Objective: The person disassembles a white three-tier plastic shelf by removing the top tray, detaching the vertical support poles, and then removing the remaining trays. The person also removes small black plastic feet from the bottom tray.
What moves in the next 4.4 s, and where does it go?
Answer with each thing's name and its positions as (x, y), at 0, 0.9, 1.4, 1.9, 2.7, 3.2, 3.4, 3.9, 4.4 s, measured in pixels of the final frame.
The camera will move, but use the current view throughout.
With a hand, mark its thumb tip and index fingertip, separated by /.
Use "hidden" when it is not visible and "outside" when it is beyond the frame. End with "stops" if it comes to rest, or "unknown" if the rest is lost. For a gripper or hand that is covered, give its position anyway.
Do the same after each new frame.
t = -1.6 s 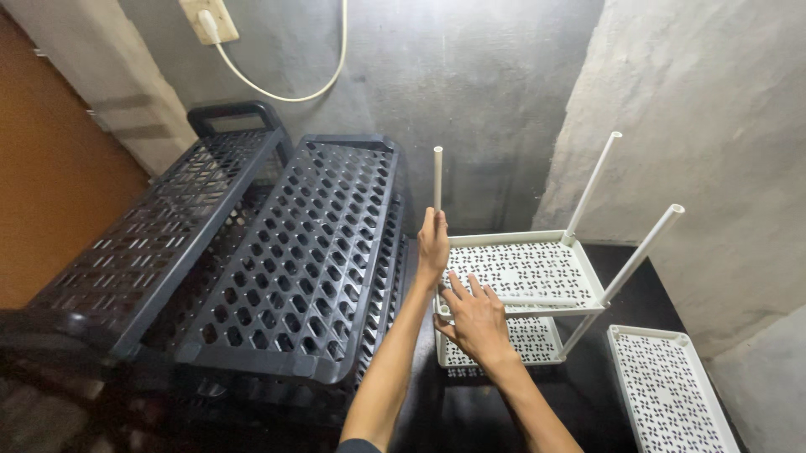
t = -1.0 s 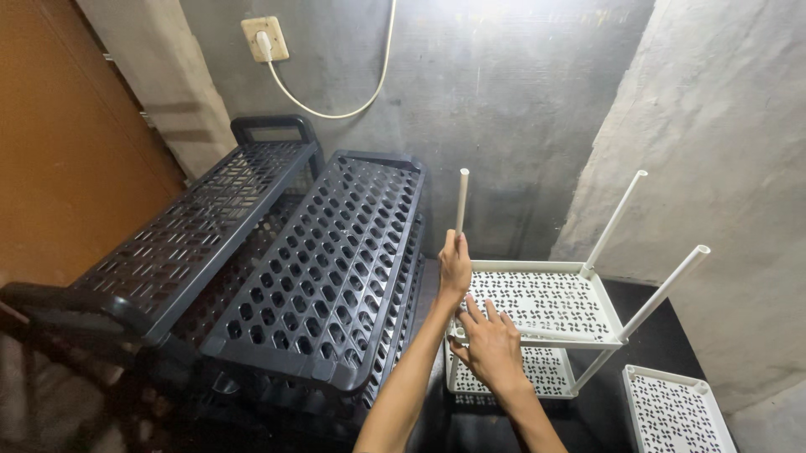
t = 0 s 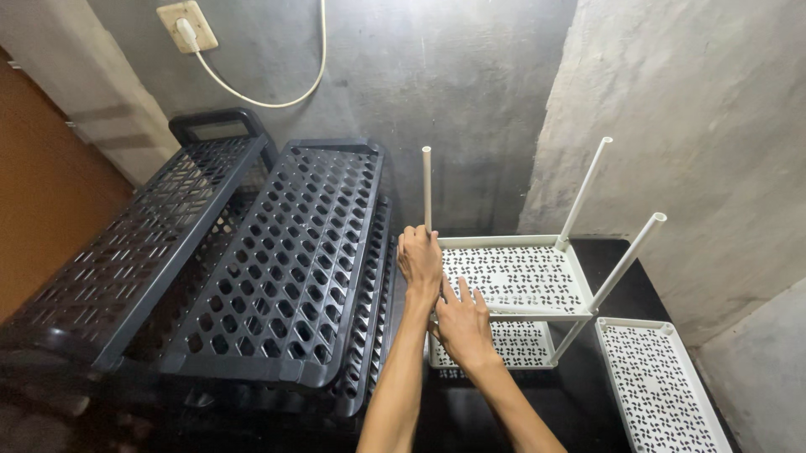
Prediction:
white plastic pole: (428, 199) (429, 202) (453, 182) (485, 238) (488, 320) (503, 310) stops
left hand: (435, 233)/(428, 235) (434, 232)/(431, 235) (436, 224)/(436, 226) (429, 270)/(437, 254) (477, 319)/(465, 302) (483, 323)/(473, 295) (516, 333)/(504, 293) (553, 322)/(561, 298) (553, 324)/(562, 302)
right hand: (431, 329)/(442, 301) (433, 328)/(439, 294) (428, 328)/(436, 302) (478, 314)/(474, 307) (512, 304)/(511, 296) (576, 293)/(571, 291) (603, 286)/(617, 276) (597, 272)/(588, 300) (591, 270)/(598, 306)

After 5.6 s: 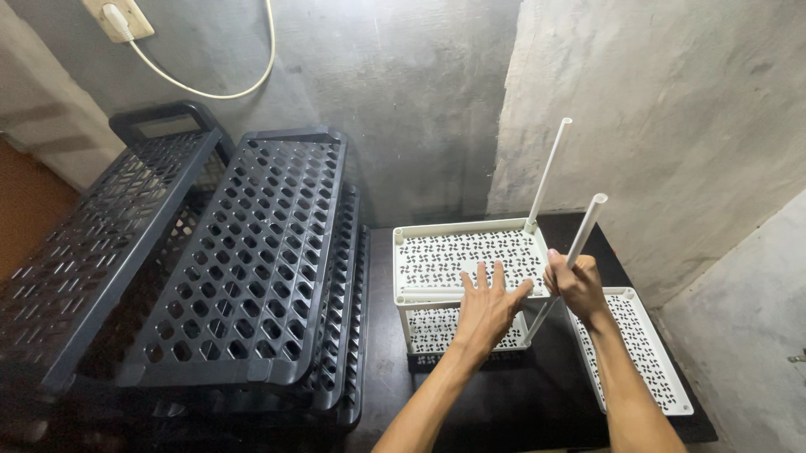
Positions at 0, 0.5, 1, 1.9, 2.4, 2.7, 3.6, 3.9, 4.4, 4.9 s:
white plastic pole: (577, 244) (593, 235) (580, 237) (468, 272) (474, 278) (440, 299) stops
left hand: (515, 298)/(529, 278) (515, 298)/(530, 276) (511, 295)/(530, 276) (471, 296)/(455, 258) (474, 299)/(456, 277) (475, 277)/(457, 255) (524, 267)/(506, 223) (526, 275)/(514, 229) stops
right hand: (551, 251)/(562, 285) (558, 246)/(563, 279) (556, 247)/(556, 279) (492, 271)/(485, 263) (494, 277)/(490, 276) (505, 256)/(500, 251) (520, 232)/(529, 227) (521, 230)/(527, 226) stops

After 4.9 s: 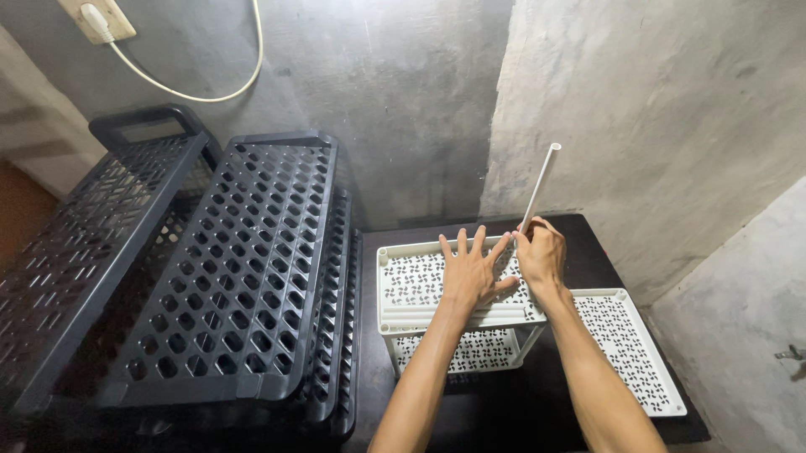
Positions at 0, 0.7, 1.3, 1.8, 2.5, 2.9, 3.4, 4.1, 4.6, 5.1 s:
white perforated upper tray: (457, 283) (457, 283) (457, 283) (457, 283) (468, 290) (464, 284) (464, 291) (464, 289) (465, 291) (468, 301)
white perforated base tray with poles: (466, 351) (466, 351) (466, 351) (466, 351) (466, 351) (466, 351) (466, 351) (466, 351) (466, 351) (410, 415)
white plastic pole: (538, 190) (540, 186) (543, 187) (510, 187) (474, 230) (446, 307) (409, 335) stops
left hand: (518, 283)/(507, 233) (516, 281)/(511, 248) (517, 283)/(512, 249) (515, 283)/(510, 250) (416, 260)/(413, 238) (360, 295)/(368, 282) (387, 340)/(398, 323) (390, 336)/(403, 320) (367, 304)/(368, 287) (374, 284)/(398, 281)
right hand: (515, 229)/(520, 229) (519, 198)/(515, 228) (523, 200)/(517, 232) (507, 204)/(512, 237) (513, 253)/(511, 241) (489, 299)/(481, 289) (454, 341)/(445, 308) (460, 339)/(434, 316) (459, 346)/(438, 322) (474, 355)/(445, 325)

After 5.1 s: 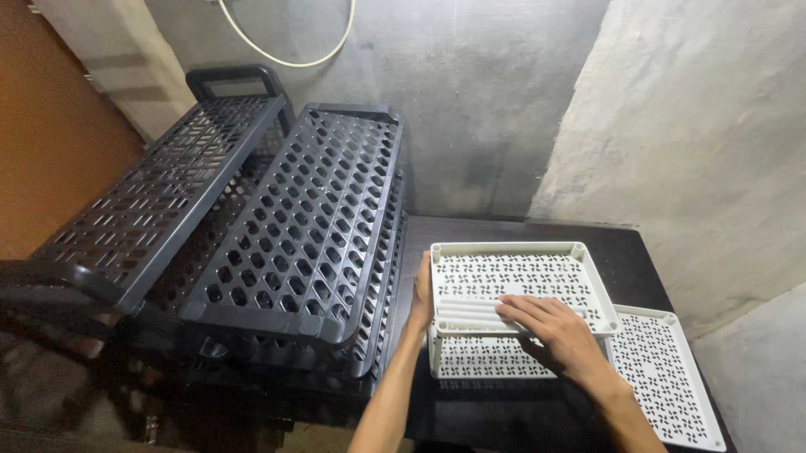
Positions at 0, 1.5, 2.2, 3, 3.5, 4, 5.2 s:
white perforated upper tray: (520, 288) (540, 306) (515, 275) (516, 275) (504, 259) (496, 255) (518, 261)
white perforated base tray with poles: (489, 357) (488, 366) (496, 341) (467, 324) (476, 316) (459, 316) (475, 338)
left hand: (430, 259)/(451, 260) (420, 314)/(429, 300) (443, 303)/(456, 270) (568, 361)/(564, 340) (529, 339)/(517, 326) (539, 327)/(544, 301) (531, 342)/(557, 317)
right hand: (520, 338)/(498, 304) (534, 340)/(510, 313) (582, 373)/(593, 361) (531, 356)/(540, 348) (549, 358)/(537, 346) (555, 308)/(552, 293) (513, 348)/(544, 324)

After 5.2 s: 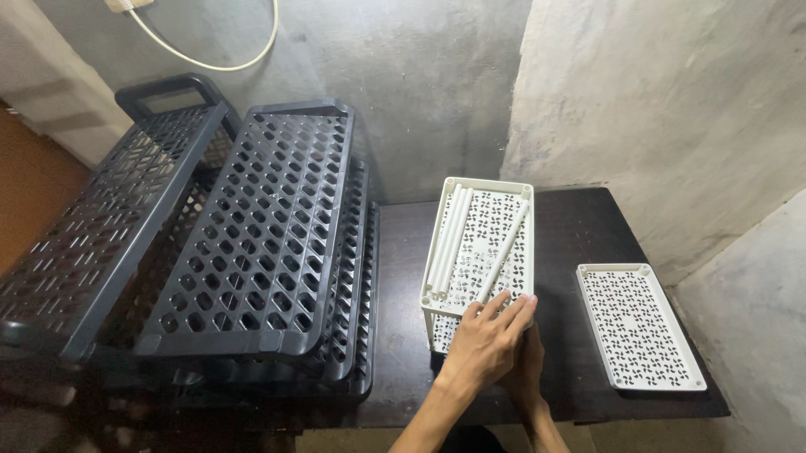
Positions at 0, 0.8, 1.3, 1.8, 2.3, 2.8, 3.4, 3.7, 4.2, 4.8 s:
white perforated upper tray: (481, 247) (487, 263) (484, 261) (483, 263) (474, 268) (481, 265) (503, 251) (554, 268) (688, 336) (671, 324)
white perforated base tray with poles: (448, 332) (465, 354) (457, 349) (458, 353) (460, 361) (445, 346) (445, 341) (446, 323) (466, 308) (476, 305)
left hand: (506, 327)/(529, 297) (459, 333)/(457, 304) (412, 299)/(396, 275) (414, 297)/(423, 285) (422, 330)/(394, 308) (483, 348)/(482, 328) (469, 349)/(483, 354) (432, 337)/(445, 338) (424, 329)/(438, 327) (419, 328)/(436, 328)
right hand: (493, 333)/(521, 304) (539, 334)/(516, 320) (510, 291)/(503, 273) (510, 290)/(504, 272) (506, 296)/(498, 277) (509, 294)/(500, 275) (532, 286)/(527, 266) (586, 308)/(581, 285) (738, 370)/(733, 340) (702, 342)/(693, 315)

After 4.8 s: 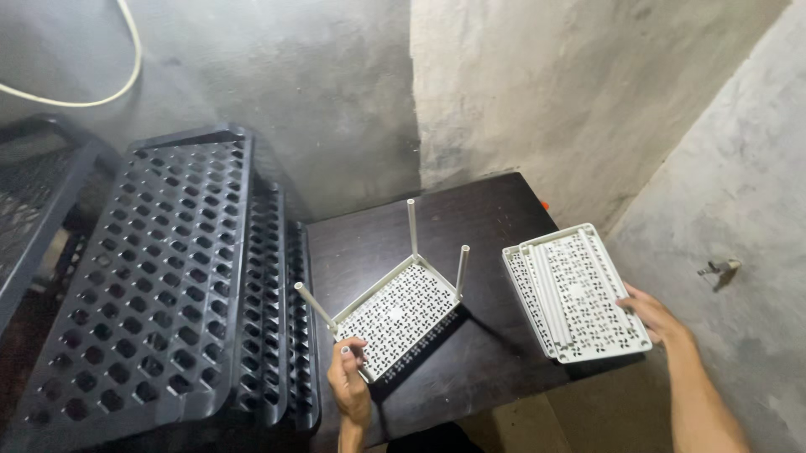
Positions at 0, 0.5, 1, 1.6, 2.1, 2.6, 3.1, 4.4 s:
white perforated upper tray: (582, 292) (577, 291) (570, 294) stops
white plastic pole: (461, 272) (461, 272) (461, 272) (461, 272) (461, 272) (461, 272) (453, 271) (456, 343)
left hand: (345, 351)/(365, 346) (341, 351)/(361, 345) (336, 353)/(358, 348) (340, 350)/(360, 352) (346, 351)/(367, 352) (364, 356)/(362, 345) (376, 382)/(354, 364) (447, 368)/(438, 339)
right hand: (611, 302)/(602, 278) (604, 294)/(593, 275) (599, 290)/(593, 276) (613, 283)/(617, 286) (619, 315)/(617, 312) (670, 338)/(668, 331) (456, 299)/(459, 273) (449, 358)/(453, 351)

